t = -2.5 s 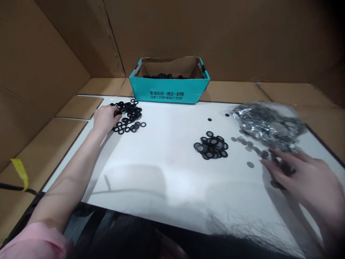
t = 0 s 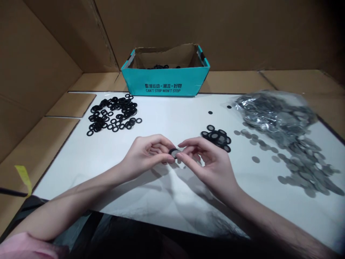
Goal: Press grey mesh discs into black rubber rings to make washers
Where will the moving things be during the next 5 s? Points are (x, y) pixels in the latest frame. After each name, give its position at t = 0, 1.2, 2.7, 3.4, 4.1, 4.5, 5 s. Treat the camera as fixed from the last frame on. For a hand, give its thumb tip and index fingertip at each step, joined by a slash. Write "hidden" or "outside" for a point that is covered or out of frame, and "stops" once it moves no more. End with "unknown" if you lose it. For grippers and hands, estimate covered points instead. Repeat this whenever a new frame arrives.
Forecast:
black rubber ring: (173, 153) (175, 161) (177, 160) (178, 157) (177, 155) (174, 160) (176, 158)
grey mesh disc: (176, 154) (176, 159) (177, 161) (178, 157) (178, 156) (175, 161) (176, 158)
left hand: (176, 159)/(173, 151) (178, 164)/(171, 167) (180, 162)/(175, 166) (179, 163)/(177, 165) (181, 156)/(177, 159) (175, 165)/(171, 166) (179, 164)/(175, 165)
right hand: (178, 153)/(180, 151) (181, 161)/(185, 172) (182, 160)/(184, 171) (184, 159)/(182, 166) (184, 157)/(183, 166) (181, 159)/(181, 169) (182, 156)/(182, 165)

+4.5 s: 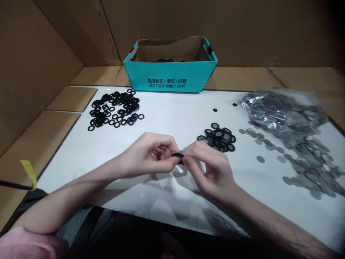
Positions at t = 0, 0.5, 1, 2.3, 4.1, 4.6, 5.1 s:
black rubber ring: (178, 158) (180, 156) (187, 153) (186, 149) hidden hidden hidden
grey mesh disc: (178, 158) (180, 155) (186, 153) (186, 150) hidden hidden hidden
left hand: (179, 162)/(174, 163) (183, 161)/(179, 162) (189, 163)/(187, 152) (180, 149)/(180, 154) (112, 106)/(112, 102) (107, 103)/(108, 100) (128, 104)/(130, 100)
right hand: (185, 157)/(184, 167) (185, 153)/(185, 163) (188, 145)/(190, 164) (191, 154)/(188, 158) unknown

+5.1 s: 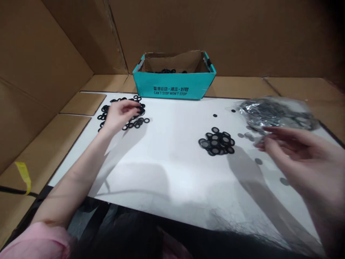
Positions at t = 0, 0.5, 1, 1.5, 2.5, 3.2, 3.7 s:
black rubber ring: (140, 110) (185, 146) (186, 150) (187, 155) (187, 156) (187, 153) (182, 159)
grey mesh disc: (259, 142) (190, 146) (186, 151) (187, 154) (187, 155) (187, 153) (183, 160)
left hand: (137, 109)/(138, 106) (186, 148)/(180, 145) (188, 152)/(183, 149) (191, 156)/(184, 158) (191, 160)/(185, 160) (191, 154)/(186, 158) (186, 165)/(181, 164)
right hand: (263, 140)/(266, 129) (192, 146)/(196, 141) (192, 149)/(191, 157) (193, 151)/(194, 161) (191, 153)/(196, 167) (192, 151)/(193, 165) (189, 157)/(193, 170)

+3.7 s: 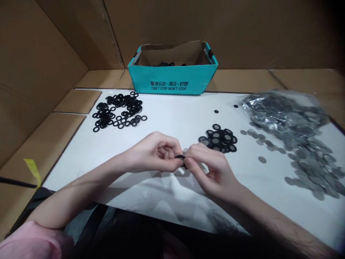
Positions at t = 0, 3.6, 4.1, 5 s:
left hand: (184, 167)/(179, 166) (108, 100)/(113, 97) (154, 125)/(163, 130) (153, 130)/(161, 133)

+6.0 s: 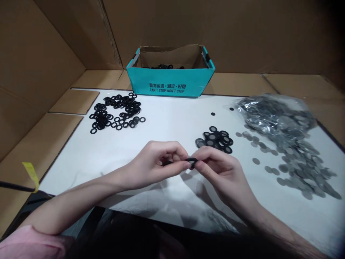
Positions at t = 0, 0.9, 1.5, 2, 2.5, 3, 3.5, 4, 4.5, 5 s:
black rubber ring: hidden hidden (162, 152) (161, 141) (170, 139) (180, 152) (183, 152) (184, 161) (184, 165) (183, 156)
grey mesh disc: (198, 165) (198, 165) (198, 165) (198, 165) (195, 161) (185, 154) (184, 152) (185, 161) (185, 162) (183, 157)
left hand: (190, 165)/(185, 166) (196, 173)/(195, 166) (183, 156)/(182, 147) (175, 146)/(177, 141) (168, 143)/(180, 140) (180, 151)/(181, 149) (185, 155)/(183, 152) (187, 161)/(180, 164) (186, 162)/(179, 166) (189, 160)/(181, 156)
right hand: (191, 161)/(193, 167) (191, 160)/(189, 172) (231, 134)/(242, 148) (198, 163)/(198, 163) (196, 161)/(200, 160) (183, 157)/(193, 154) (185, 155)/(189, 164) (186, 158)/(194, 170) (188, 162)/(197, 175) (189, 156)/(193, 168)

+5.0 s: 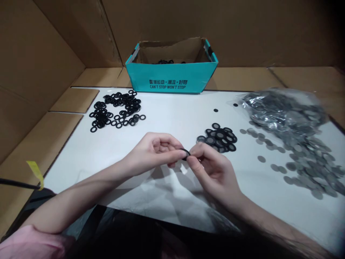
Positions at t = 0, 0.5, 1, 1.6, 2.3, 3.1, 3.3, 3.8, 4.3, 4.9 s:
black rubber ring: (184, 154) (188, 160) (186, 153) (182, 162) (183, 159) (190, 156) (191, 157) hidden hidden hidden
grey mesh disc: (184, 155) (188, 160) (186, 154) (182, 163) (183, 159) (190, 156) (191, 157) hidden hidden hidden
left hand: (191, 158)/(182, 154) (192, 161)/(181, 168) (190, 154)/(184, 157) (186, 165)/(179, 165) (187, 165)/(181, 164) (192, 158)/(185, 159) (192, 162)/(188, 150) (164, 128)/(164, 114) (110, 108)/(106, 105) (114, 110)/(106, 110)
right hand: (190, 154)/(194, 166) (192, 153)/(198, 170) (191, 153)/(193, 166) (189, 159)/(195, 173) (189, 157)/(194, 170) (191, 152)/(193, 169) (191, 152)/(195, 168) (208, 139)/(214, 153) unknown

